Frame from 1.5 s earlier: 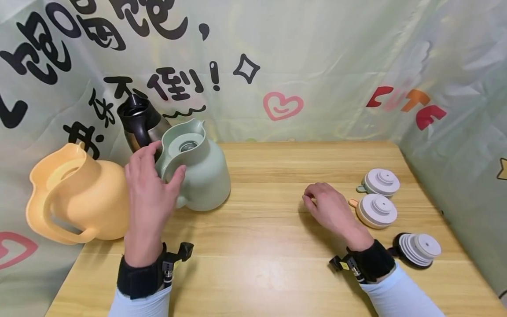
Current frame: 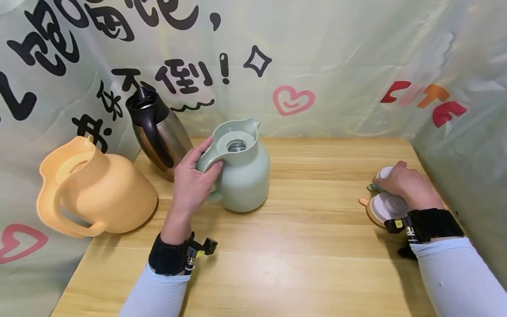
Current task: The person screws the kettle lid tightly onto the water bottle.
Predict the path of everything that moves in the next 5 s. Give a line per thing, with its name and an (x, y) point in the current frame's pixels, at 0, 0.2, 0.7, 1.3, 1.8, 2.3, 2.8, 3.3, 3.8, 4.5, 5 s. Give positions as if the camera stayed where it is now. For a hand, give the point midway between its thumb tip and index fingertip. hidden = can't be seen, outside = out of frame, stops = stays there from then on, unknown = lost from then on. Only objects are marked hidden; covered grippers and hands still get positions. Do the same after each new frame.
pale green thermos jug: (241, 169) (243, 170) (251, 169) (255, 172) (255, 172) (261, 173) (267, 177) stops
green and white screw lid: (384, 179) (383, 179) (334, 172) (306, 182) (306, 183) (326, 140) (271, 128) (263, 138) stops
left hand: (219, 149) (224, 150) (232, 149) (237, 148) (236, 150) (242, 154) (250, 155) stops
right hand: (399, 174) (396, 178) (342, 168) (314, 179) (315, 184) (334, 136) (273, 119) (260, 136) (260, 131) (272, 133) (270, 135)

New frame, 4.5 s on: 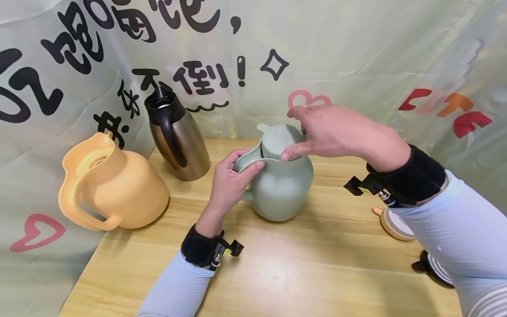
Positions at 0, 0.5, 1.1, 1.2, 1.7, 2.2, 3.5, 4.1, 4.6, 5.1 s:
right hand: (289, 136) (286, 138) (283, 139) (283, 141) (284, 141) (281, 140) (281, 149) (278, 145) stops

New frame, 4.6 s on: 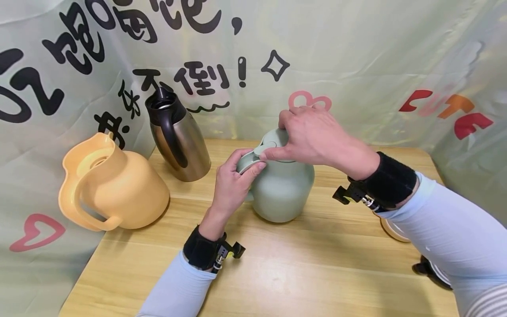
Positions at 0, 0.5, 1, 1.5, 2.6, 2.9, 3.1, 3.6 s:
pale green thermos jug: (282, 183) (282, 183) (286, 178) (292, 165) (292, 162) (297, 162) (303, 162) (327, 156)
green and white screw lid: (276, 142) (276, 142) (282, 139) (296, 128) (302, 124) (307, 124) (311, 124) (341, 119)
left hand: (265, 158) (266, 158) (272, 158) (294, 183) (288, 221) (292, 232) (290, 235) (288, 234)
right hand: (282, 144) (281, 144) (283, 140) (311, 131) (306, 170) (321, 165) (331, 162) (361, 155)

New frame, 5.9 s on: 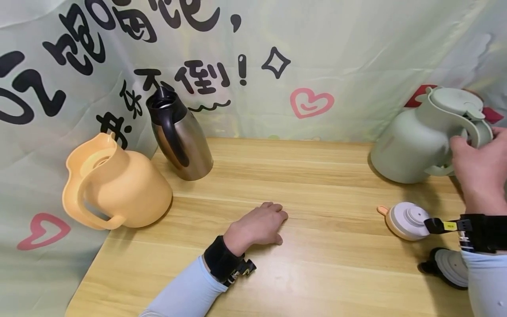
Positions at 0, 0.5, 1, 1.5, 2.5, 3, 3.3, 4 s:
steel thermos with black handle: (180, 134) (180, 134) (180, 134) (180, 134) (183, 134) (186, 136) (191, 140) (213, 149)
left hand: (288, 232) (282, 223) (281, 205) (238, 168) (177, 135) (183, 136) (187, 145) (208, 157)
right hand: (480, 131) (471, 114) (353, 164) (330, 187) (324, 194) stops

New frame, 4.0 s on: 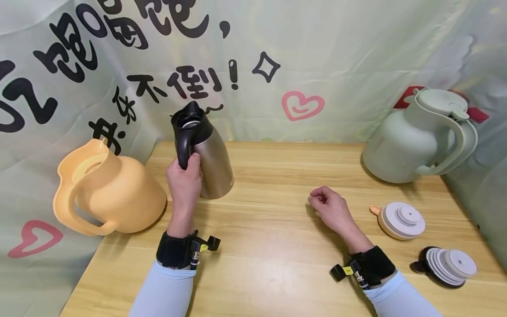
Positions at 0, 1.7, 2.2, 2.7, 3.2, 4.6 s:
steel thermos with black handle: (204, 152) (242, 161) stops
black and white screw lid: (446, 267) hidden hidden hidden (331, 220) (309, 200)
orange and white screw lid: (402, 221) (402, 221) (402, 221) (391, 217) (376, 211) (376, 211)
left hand: (199, 161) (224, 174) stops

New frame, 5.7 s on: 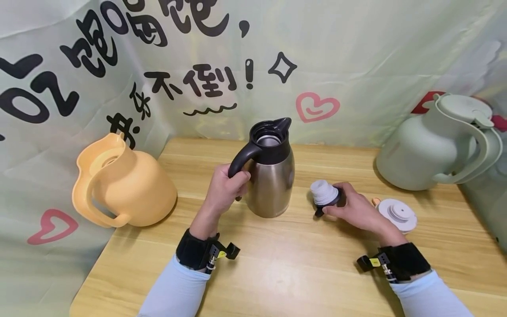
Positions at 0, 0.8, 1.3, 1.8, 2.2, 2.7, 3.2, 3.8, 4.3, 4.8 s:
steel thermos with black handle: (269, 169) (283, 178) stops
black and white screw lid: (326, 196) (355, 115) (301, 115) (292, 132) (289, 138) stops
left hand: (247, 181) (258, 187) stops
right hand: (334, 197) (368, 111) (305, 109) (294, 132) (292, 139) (287, 143) (285, 141) (284, 125) (282, 136) (283, 126)

